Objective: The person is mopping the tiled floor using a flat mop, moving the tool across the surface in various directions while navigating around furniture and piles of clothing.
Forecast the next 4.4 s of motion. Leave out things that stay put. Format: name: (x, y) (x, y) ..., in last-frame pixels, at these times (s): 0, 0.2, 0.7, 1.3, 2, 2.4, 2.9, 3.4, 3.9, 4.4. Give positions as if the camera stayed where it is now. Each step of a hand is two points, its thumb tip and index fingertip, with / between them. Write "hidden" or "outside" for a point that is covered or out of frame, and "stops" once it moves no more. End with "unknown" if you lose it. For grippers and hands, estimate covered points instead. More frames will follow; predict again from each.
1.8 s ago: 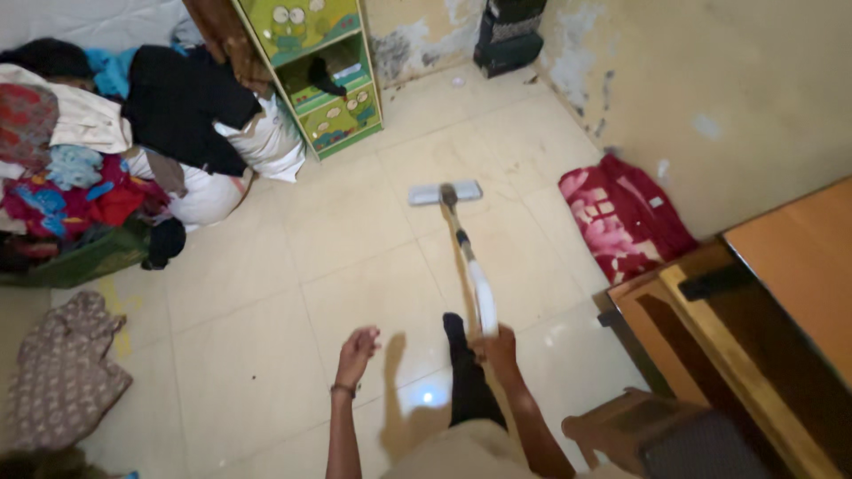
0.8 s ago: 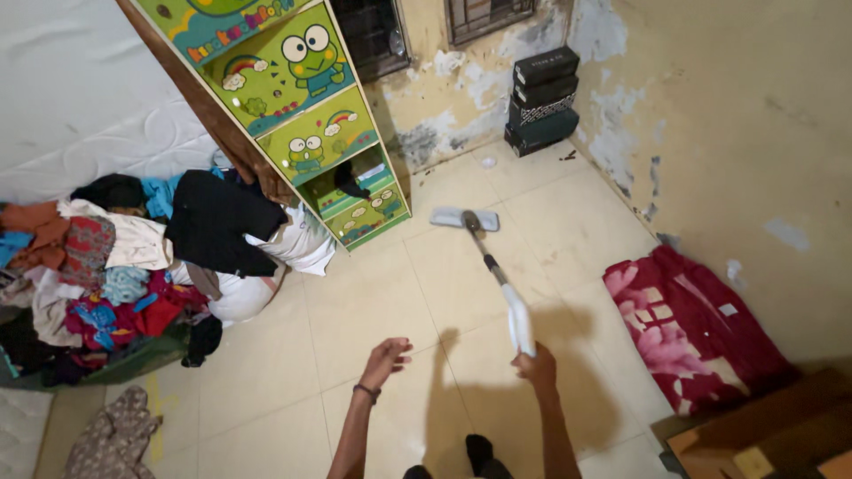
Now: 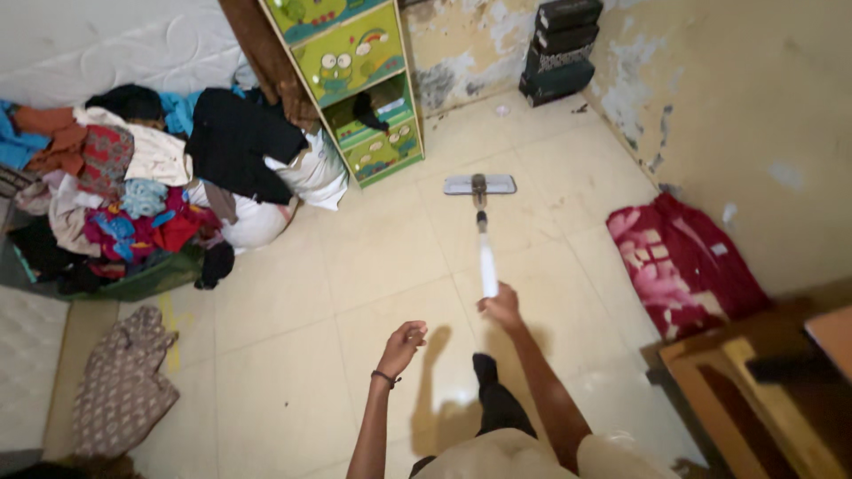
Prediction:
flat mop with white handle: (482, 220) (460, 265) (435, 368) (442, 417) (412, 333) (455, 251) (507, 169) (490, 105) (470, 172) (411, 283)
left hand: (423, 330)/(424, 327) (420, 362)/(416, 358) outside/(429, 467) outside (371, 441)/(377, 423) (440, 342)/(439, 329) (501, 248)/(500, 236) (482, 158)/(484, 154) (463, 248)/(463, 232) (382, 381)/(386, 361)
right hand: (479, 305)/(484, 298) (433, 375)/(442, 359) outside outside (456, 412)/(459, 404) (515, 339)/(516, 330) (585, 274)/(588, 268) (591, 205)/(594, 200) (587, 260)/(590, 255) (488, 352)/(492, 341)

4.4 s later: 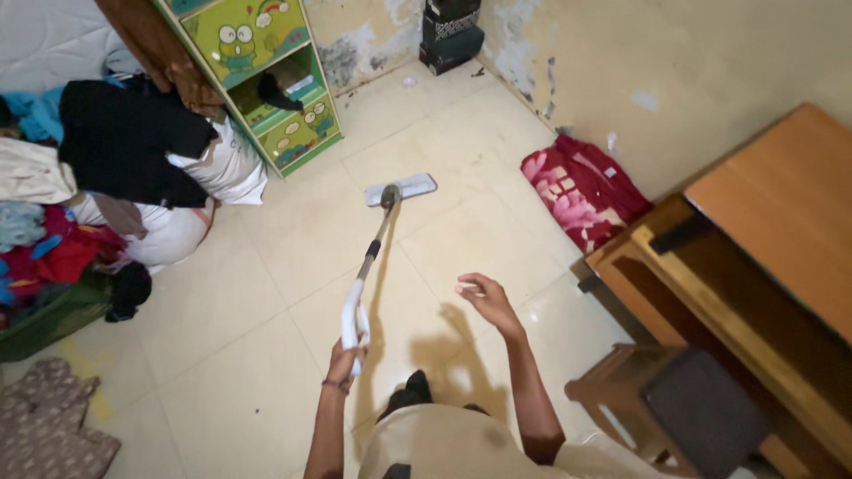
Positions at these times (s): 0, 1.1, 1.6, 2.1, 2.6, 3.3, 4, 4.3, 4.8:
flat mop with white handle: (374, 249) (420, 382) (404, 320) (415, 208) (447, 113) (473, 109) (407, 245) (411, 243) (457, 367)
left hand: (366, 345)/(366, 327) outside (374, 419)/(380, 402) (400, 274)/(404, 271) (426, 171)/(426, 176) (479, 185)/(477, 174) (393, 346)/(390, 325) (401, 339)/(396, 317) outside
right hand: (460, 290)/(461, 281) outside (489, 381)/(493, 372) (518, 287)/(519, 284) (505, 152)/(507, 147) (563, 169)/(564, 166) (484, 280)/(484, 275) (516, 299)/(517, 293) outside

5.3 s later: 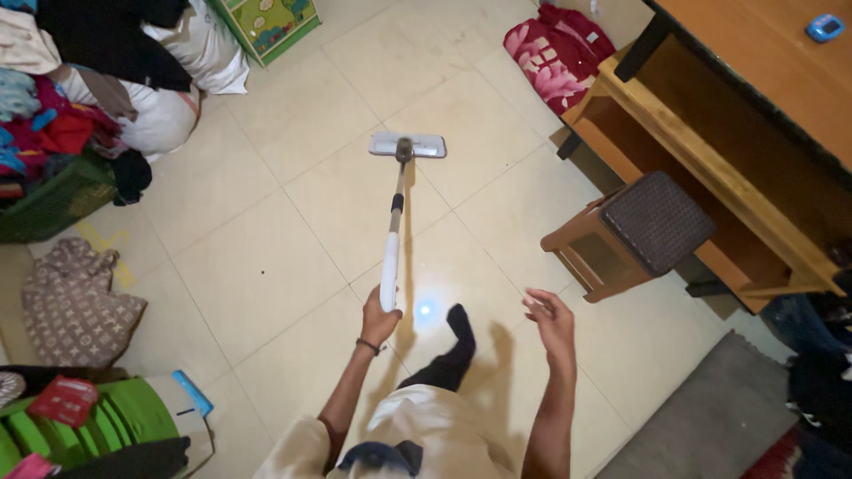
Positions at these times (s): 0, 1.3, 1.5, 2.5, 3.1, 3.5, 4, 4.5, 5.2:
flat mop with white handle: (398, 204) (411, 80) (398, 32) outside (379, 95) (391, 143) (465, 207) (477, 327) (503, 363)
left hand: (398, 312)/(392, 287) (432, 170)/(425, 154) (413, 114)/(409, 99) (415, 62)/(407, 46) (395, 170)/(385, 153) (421, 224)/(409, 208) (536, 301)/(515, 272) outside outside
right hand: (530, 301)/(530, 292) (507, 121)/(505, 118) (487, 79)/(484, 74) (532, 14)/(534, 14) (462, 107)/(460, 105) (443, 174)/(443, 173) (504, 276)/(502, 261) (527, 392)/(522, 374) (604, 416)/(589, 384)

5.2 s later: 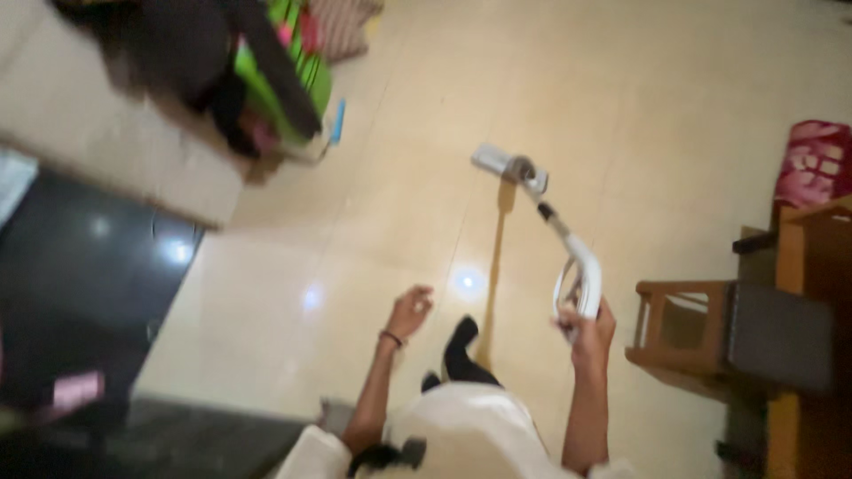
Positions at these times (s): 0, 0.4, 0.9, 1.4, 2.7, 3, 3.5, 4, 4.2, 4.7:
flat mop with white handle: (546, 212) (554, 197) (565, 117) (592, 45) (648, 76) (641, 155) (663, 140) (655, 45) (640, 20) outside
left hand: (435, 311)/(434, 298) (493, 255)/(498, 249) (512, 200)/(517, 194) (558, 112)/(558, 106) (630, 203)/(623, 195) (578, 318)/(573, 309) (626, 231)/(623, 223) (670, 124)/(668, 117) (675, 93)/(676, 82) (634, 72)/(630, 50)
right hand: (564, 310)/(576, 291) (550, 314)/(565, 295) (552, 214)/(566, 197) (598, 126)/(602, 109) (675, 166)/(668, 148) (694, 254)/(683, 231) (716, 230)/(704, 214) (720, 122)/(703, 110) (704, 94)/(689, 84) (656, 56)/(645, 40)

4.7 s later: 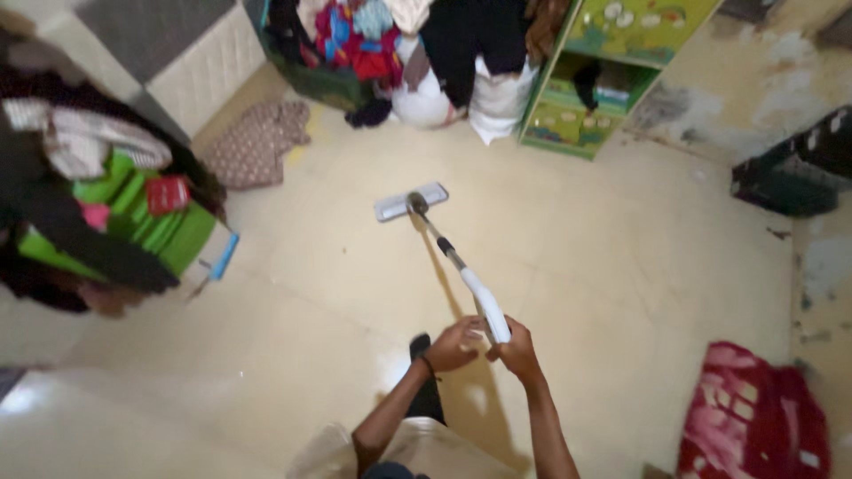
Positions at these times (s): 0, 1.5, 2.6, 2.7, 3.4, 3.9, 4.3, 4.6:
flat mop with white handle: (445, 246) (373, 320) outside outside (325, 330) (343, 211) (318, 234) (325, 238)
left hand: (478, 348)/(482, 315) (373, 438)/(372, 422) outside outside (289, 438)/(298, 428) (302, 299)/(313, 288) (278, 323)/(292, 310) (295, 325)/(308, 313)
right hand: (492, 352)/(488, 322) (459, 475)/(469, 459) outside outside outside (345, 367)/(363, 350) (323, 348)/(346, 332) (356, 391)/(380, 374)

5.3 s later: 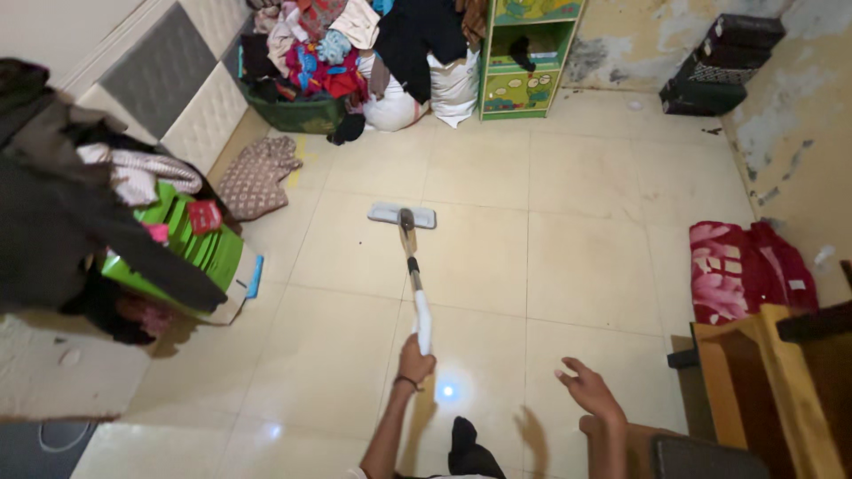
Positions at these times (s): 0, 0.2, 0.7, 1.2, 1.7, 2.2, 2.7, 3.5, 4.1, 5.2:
flat mop with white handle: (413, 266) (400, 301) (383, 439) (382, 463) (397, 372) (397, 257) (385, 174) (388, 220) (411, 367) (414, 264)
left hand: (429, 356)/(426, 339) (399, 389)/(399, 376) outside outside outside (389, 361)/(392, 350) (379, 240)/(382, 241) (384, 288)/(385, 284) outside (425, 353)/(419, 339)
right hand: (555, 371)/(561, 358) (554, 392)/(561, 375) outside outside (475, 416)/(474, 393) (519, 362)/(525, 351) (433, 232)/(439, 223) (474, 306)/(486, 293) outside (495, 328)/(495, 309)

